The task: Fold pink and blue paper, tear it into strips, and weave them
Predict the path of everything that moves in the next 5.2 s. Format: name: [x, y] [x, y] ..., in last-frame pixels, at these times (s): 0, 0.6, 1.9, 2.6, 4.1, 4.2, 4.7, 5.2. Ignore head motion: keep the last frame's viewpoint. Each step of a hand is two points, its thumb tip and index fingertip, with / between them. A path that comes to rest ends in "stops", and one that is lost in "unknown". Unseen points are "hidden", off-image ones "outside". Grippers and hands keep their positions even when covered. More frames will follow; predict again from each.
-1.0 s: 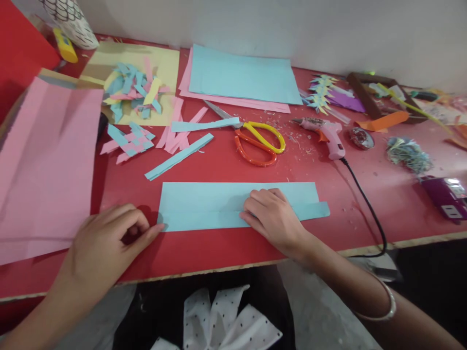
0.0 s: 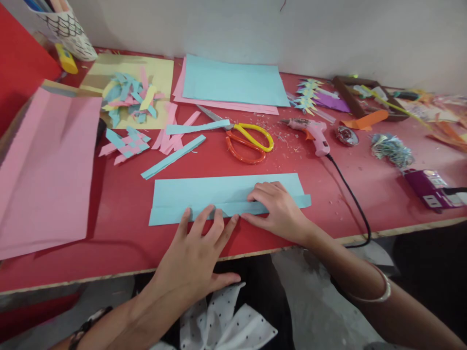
long creased light blue paper sheet: [228, 196] [226, 198] [227, 197] [226, 196] [236, 209] [231, 211] [232, 218] [228, 214]
left hand: [240, 272]/[236, 218] [241, 264]/[233, 217] [212, 257]/[223, 221] [209, 256]/[221, 222] [232, 204]/[216, 213] [226, 204]/[213, 216] [202, 220]/[189, 226] [212, 258]/[224, 224]
right hand: [242, 213]/[249, 207] [257, 200]/[265, 206] [242, 210]/[255, 204] [280, 205]/[288, 200] [250, 199]/[243, 205] [240, 203]/[238, 209] [258, 220]/[262, 224] [287, 201]/[285, 209]

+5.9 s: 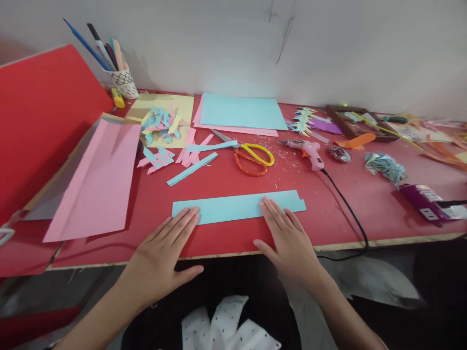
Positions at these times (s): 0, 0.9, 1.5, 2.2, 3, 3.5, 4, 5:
long creased light blue paper sheet: [237, 207] [234, 207] [235, 209] [233, 210] [234, 213] [229, 213] [242, 230] [243, 204]
left hand: [200, 262]/[199, 215] [186, 229]/[191, 230] [176, 252]/[181, 232] [172, 244]/[175, 236] [172, 243]/[170, 236] [175, 253]/[173, 235] [114, 208]/[152, 227] [211, 144]/[215, 157]
right hand: [257, 237]/[259, 203] [240, 216]/[234, 225] [213, 237]/[203, 231] [181, 239]/[184, 232] [305, 206]/[298, 204] [275, 225]/[265, 211] [263, 179]/[266, 190] [230, 165]/[234, 159]

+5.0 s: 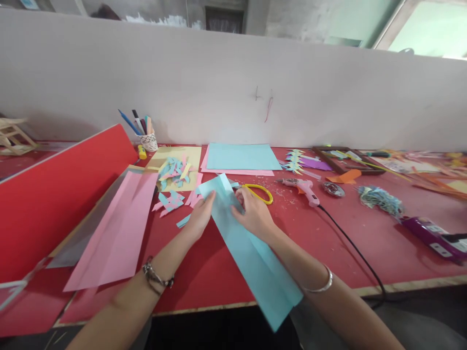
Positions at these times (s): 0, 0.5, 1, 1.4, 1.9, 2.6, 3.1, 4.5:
long creased light blue paper sheet: [247, 245] [245, 253] [241, 268] [233, 278] [237, 282] [243, 282] [246, 283] [209, 247]
left hand: [216, 190]/[219, 200] [212, 190]/[207, 204] unknown
right hand: [232, 207]/[236, 201] [240, 195]/[242, 202] [239, 195]/[244, 202] [226, 205]/[233, 211] [228, 199]/[233, 208] [231, 203]/[237, 210] [231, 202]/[237, 211] [242, 198]/[251, 193]

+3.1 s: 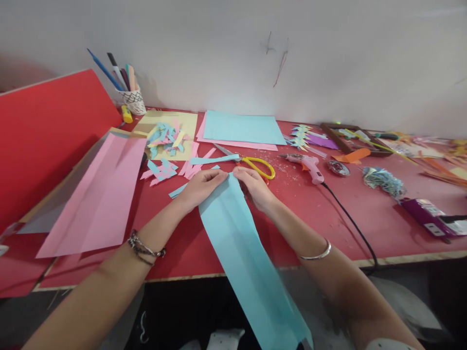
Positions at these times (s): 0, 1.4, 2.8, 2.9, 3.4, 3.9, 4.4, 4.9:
long creased light blue paper sheet: [244, 255] [205, 218] [223, 227] [220, 221] [219, 215] stops
left hand: [228, 174]/[226, 185] [231, 197]/[230, 181] [205, 241]/[204, 248] [199, 242]/[197, 248] [194, 235]/[181, 247] [191, 234]/[174, 246] [171, 234]/[157, 247] [172, 242]/[169, 242]
right hand: [231, 172]/[238, 182] [243, 168]/[255, 164] [231, 241]/[230, 249] [230, 238]/[230, 248] [223, 231]/[231, 241] stops

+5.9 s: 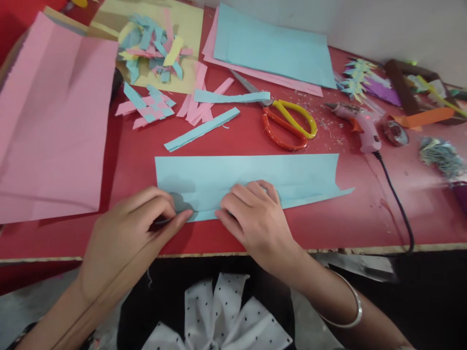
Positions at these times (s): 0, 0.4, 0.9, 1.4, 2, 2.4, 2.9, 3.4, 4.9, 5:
left hand: [189, 210]/[168, 226] [177, 207]/[161, 223] [170, 244]/[205, 230] [204, 248]/[211, 221] [195, 246]/[211, 218] [199, 245]/[216, 218] [200, 246]/[215, 220] [288, 257]/[280, 210] stops
right hand: [219, 208]/[226, 216] [220, 206]/[224, 215] [220, 205]/[221, 212] [245, 206]/[249, 213] [295, 201]/[299, 209] [313, 199]/[317, 206] [320, 194]/[326, 205] [318, 196]/[323, 205] [300, 203]/[310, 203] [309, 203]/[316, 203]

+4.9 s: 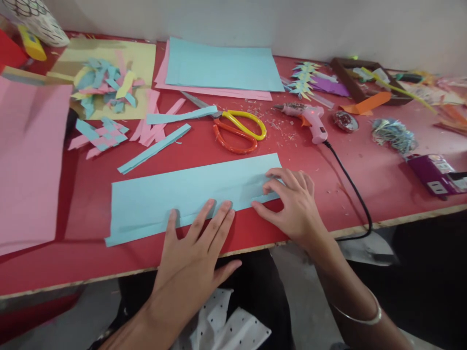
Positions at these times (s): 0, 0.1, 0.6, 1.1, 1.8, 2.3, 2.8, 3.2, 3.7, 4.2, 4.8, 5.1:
long creased light blue paper sheet: [201, 195] [200, 195] [200, 194] [200, 194] [201, 193] [204, 194] [204, 185] [202, 191] [205, 193] [204, 192] [205, 196] [210, 201]
left hand: [241, 252]/[235, 213] [241, 252]/[235, 213] [231, 251]/[231, 213] [199, 259]/[200, 219] [160, 271]/[142, 232] [145, 280]/[119, 239] [179, 215]/[175, 223] [181, 216]/[171, 226] [181, 214]/[165, 225] [188, 211]/[172, 221] [205, 212]/[202, 220] [158, 218]/[160, 229]
right hand: [255, 201]/[265, 199] [264, 199]/[271, 198] [287, 193]/[290, 197] [285, 205]/[277, 193] [249, 240]/[252, 201] [260, 218]/[263, 199] [190, 213]/[194, 217] [227, 199]/[226, 207] [285, 190]/[284, 202] [266, 205]/[259, 197] [231, 213]/[236, 215] [246, 216]/[249, 219]

